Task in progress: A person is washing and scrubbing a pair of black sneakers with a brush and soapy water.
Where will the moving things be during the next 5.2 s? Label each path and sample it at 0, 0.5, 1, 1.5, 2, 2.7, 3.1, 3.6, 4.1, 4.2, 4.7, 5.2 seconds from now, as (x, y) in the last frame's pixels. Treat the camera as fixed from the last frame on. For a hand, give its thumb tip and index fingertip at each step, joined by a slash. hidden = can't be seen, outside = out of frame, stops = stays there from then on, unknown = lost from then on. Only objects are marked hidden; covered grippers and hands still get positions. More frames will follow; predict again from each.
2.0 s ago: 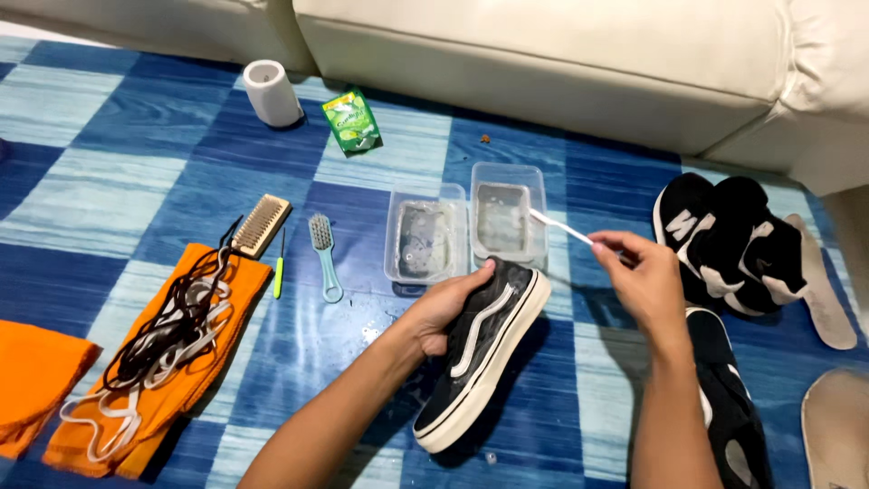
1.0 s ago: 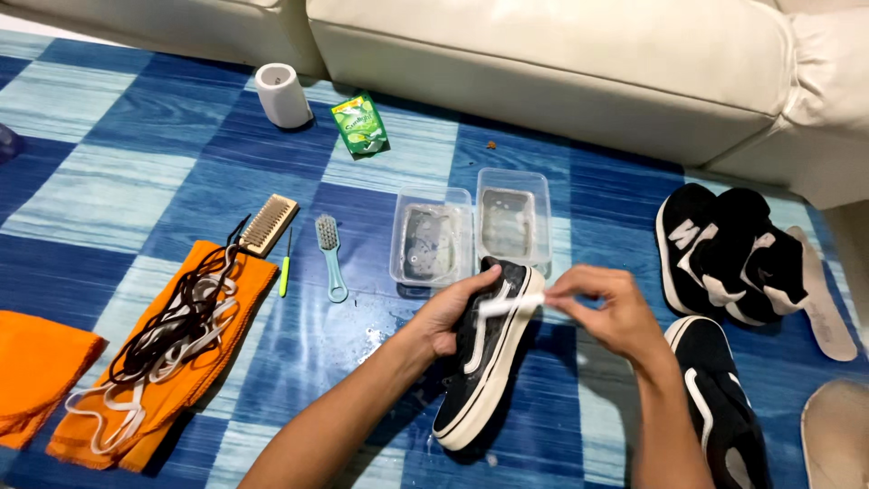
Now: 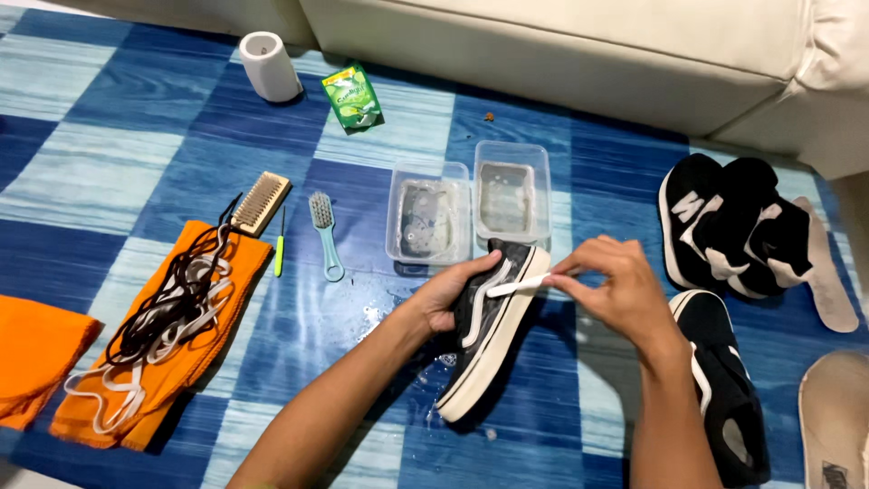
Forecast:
white toothbrush: (535, 283) (539, 289) (541, 283) (539, 295) (530, 329) (528, 330) (553, 286) (550, 292) (558, 286) (537, 332) (539, 330) (528, 348)
left hand: (503, 258)/(515, 274) (479, 290)/(487, 288) (464, 286)/(475, 291) (466, 283)/(477, 289) (464, 286)/(476, 290) (462, 290)/(475, 291) (466, 291)/(478, 292) (467, 293)/(479, 298) (469, 290)/(477, 303) (470, 290)/(477, 303) (474, 292)/(476, 313) (475, 291)/(477, 313)
right hand: (544, 285)/(549, 281) (557, 299)/(545, 290) (553, 311)/(539, 302) (552, 311)/(539, 299) (553, 330)/(539, 320) (551, 333)/(536, 324) (563, 319)/(548, 308) (560, 323)/(545, 315) (572, 319)/(555, 304) (564, 332)/(546, 318) (567, 326)/(551, 313) (552, 340)/(537, 330)

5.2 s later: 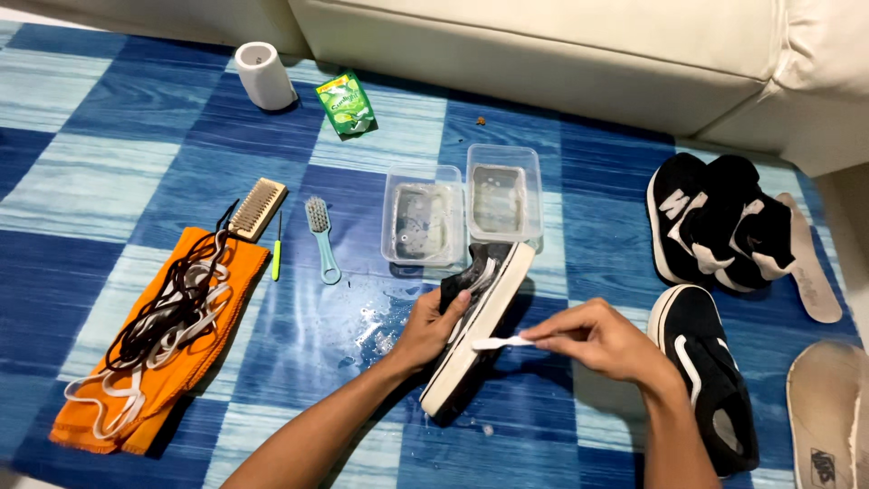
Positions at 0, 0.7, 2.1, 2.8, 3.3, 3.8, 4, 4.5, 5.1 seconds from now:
white toothbrush: (521, 341) (524, 318) (556, 272) (560, 279) (571, 267) (580, 271) (573, 279) (553, 232) (557, 211)
left hand: (469, 287)/(471, 309) (466, 291)/(466, 313) (464, 293)/(466, 314) (466, 296)/(468, 316) (467, 300)/(470, 321) (468, 305)/(472, 326) (467, 304)/(471, 321) (412, 262)/(476, 290) (450, 318)/(469, 331)
right hand: (545, 332)/(530, 323) (541, 334)/(525, 325) (563, 304)/(553, 291) (570, 302)/(559, 287) (579, 290)/(569, 279) (598, 285)/(588, 273) (592, 293)/(582, 278) (569, 246)/(565, 234) (572, 226)/(562, 219)

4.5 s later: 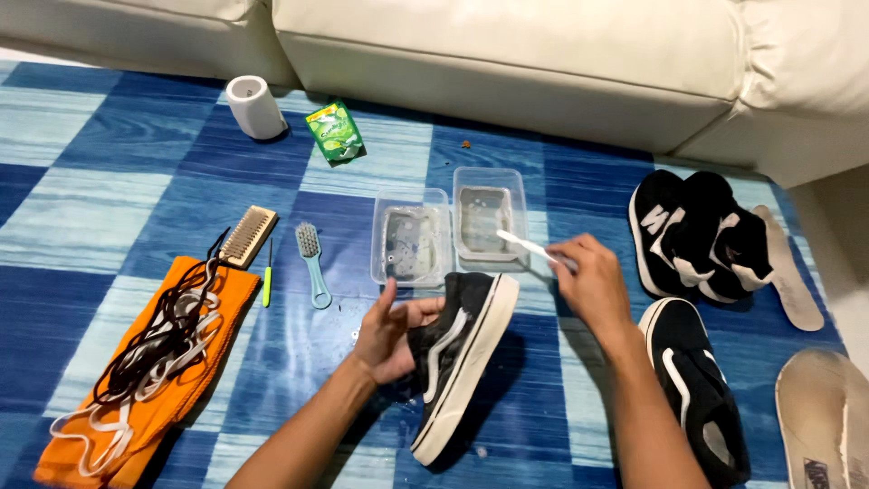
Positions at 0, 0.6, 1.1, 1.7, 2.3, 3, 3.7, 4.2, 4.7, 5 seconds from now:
black sneaker with white side stripe: (462, 363) (452, 360) (477, 357) (466, 341) (464, 338) (456, 347) (447, 362) (444, 362) (443, 367) (445, 369)
white toothbrush: (536, 249) (538, 228) (617, 324) (559, 368) (552, 353) (554, 327) (520, 348) (536, 336) (506, 356) (538, 352)
left hand: (397, 283)/(462, 309) (434, 337)/(454, 350) (475, 351)/(470, 368) (457, 312)/(449, 349) (452, 298)/(445, 334) (452, 333)/(431, 349) (454, 347)/(444, 359) (441, 347)/(448, 357) (443, 360)/(434, 365) (444, 365)/(435, 368)
right hand: (552, 262)/(548, 250) (553, 242)/(544, 236) (633, 349)/(622, 326) (580, 369)/(579, 357) (575, 359)/(576, 345) (561, 332)/(567, 320) (531, 345)/(531, 332) (544, 341)/(548, 329) (516, 360)/(519, 345) (542, 353)/(547, 339)

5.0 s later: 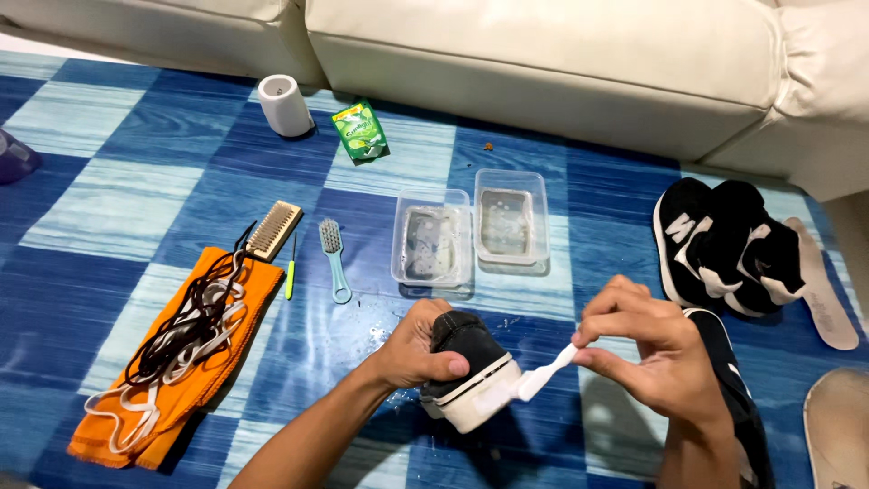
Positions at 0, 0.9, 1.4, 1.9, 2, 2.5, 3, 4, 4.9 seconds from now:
black sneaker with white side stripe: (468, 371) (461, 384) (439, 438) (481, 358) (480, 362) (481, 356) stops
white toothbrush: (563, 359) (544, 354) (558, 370) (531, 407) (526, 385) (536, 367) (529, 375) (511, 405) (482, 442)
left hand: (468, 367)/(458, 369) (424, 411)/(423, 385) outside/(381, 485) (450, 440)/(440, 426) (447, 442)/(438, 429) (440, 429)/(407, 401) (435, 424)/(420, 406) (436, 423)/(402, 397) (432, 434)/(404, 390)
right hand: (568, 360)/(574, 347) (550, 355)/(556, 352) (575, 375)/(563, 359) (557, 412)/(532, 392) (554, 393)/(535, 372) (551, 390)/(552, 397) (542, 397)/(545, 409) (519, 430)/(530, 460) (500, 454)/(515, 472)

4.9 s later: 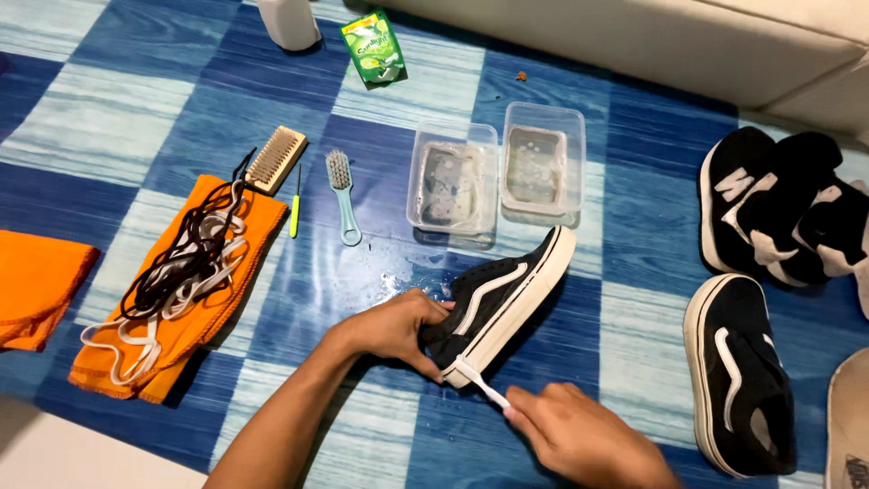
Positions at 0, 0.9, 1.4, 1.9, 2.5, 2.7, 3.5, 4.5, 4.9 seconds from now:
black sneaker with white side stripe: (498, 307) (502, 309) (500, 309) (488, 309) (492, 316) (489, 315) (507, 324) (505, 326) (507, 331)
white toothbrush: (493, 394) (560, 327) (571, 322) (553, 316) (585, 309) (584, 307) (642, 232) (586, 206) (591, 302)
left hand: (444, 384)/(416, 338) (466, 392)/(467, 318) (455, 387)/(462, 324) (434, 379)/(452, 317) (434, 386)/(433, 336) (429, 382)/(433, 333) (428, 391)/(461, 337) (502, 350)/(482, 329) (515, 345)/(496, 314)
right hand: (512, 408)/(525, 425) (570, 355)/(579, 383) (584, 338)/(581, 369) (570, 323)/(570, 344) (606, 314)/(618, 346) (596, 310)/(622, 344) (646, 250)/(643, 223) (603, 225)/(591, 214) (603, 320)/(592, 297)

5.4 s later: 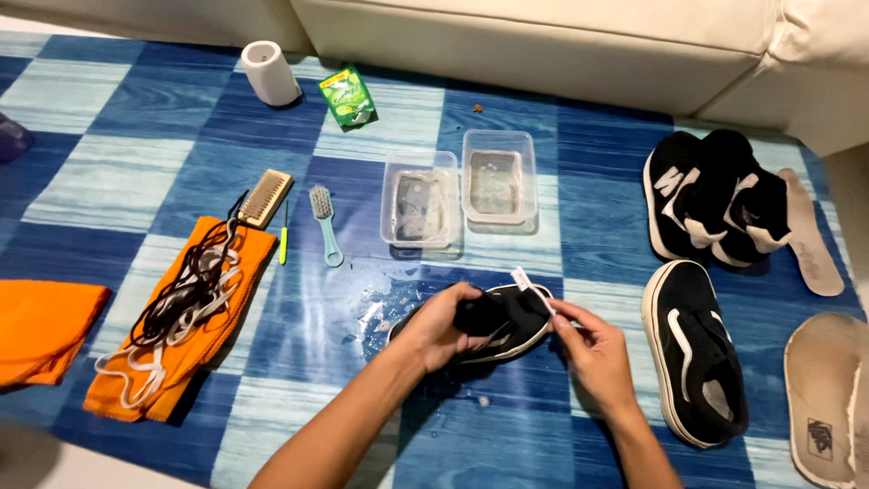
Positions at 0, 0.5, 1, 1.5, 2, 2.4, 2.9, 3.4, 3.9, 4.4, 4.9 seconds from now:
black sneaker with white side stripe: (478, 327) (481, 322) (473, 305) (472, 306) (474, 304) (476, 305) (474, 304) (470, 297) (466, 295) (468, 284) (474, 291)
white toothbrush: (542, 299) (535, 325) (499, 327) (492, 332) (470, 338) (494, 323) (472, 331) (473, 338) (511, 294) (461, 344) (470, 339)
left hand: (480, 298)/(487, 302) (474, 294)/(495, 298) (429, 288)/(479, 280) (448, 301)/(480, 286) (420, 282)/(481, 282) (420, 280)/(485, 278) (418, 282)/(483, 274) (438, 288)/(477, 276) (447, 298)/(483, 288) (394, 283)/(468, 272) (395, 284)/(478, 275)
right hand: (553, 320)/(545, 302) (540, 342)/(532, 318) (516, 350)/(505, 329) (516, 348)/(502, 326) (494, 355)/(482, 332) (505, 344)/(496, 322) (495, 350)/(485, 327) (494, 355)/(485, 331) (516, 326)/(512, 300) (486, 362)/(474, 344) (494, 350)/(484, 331)

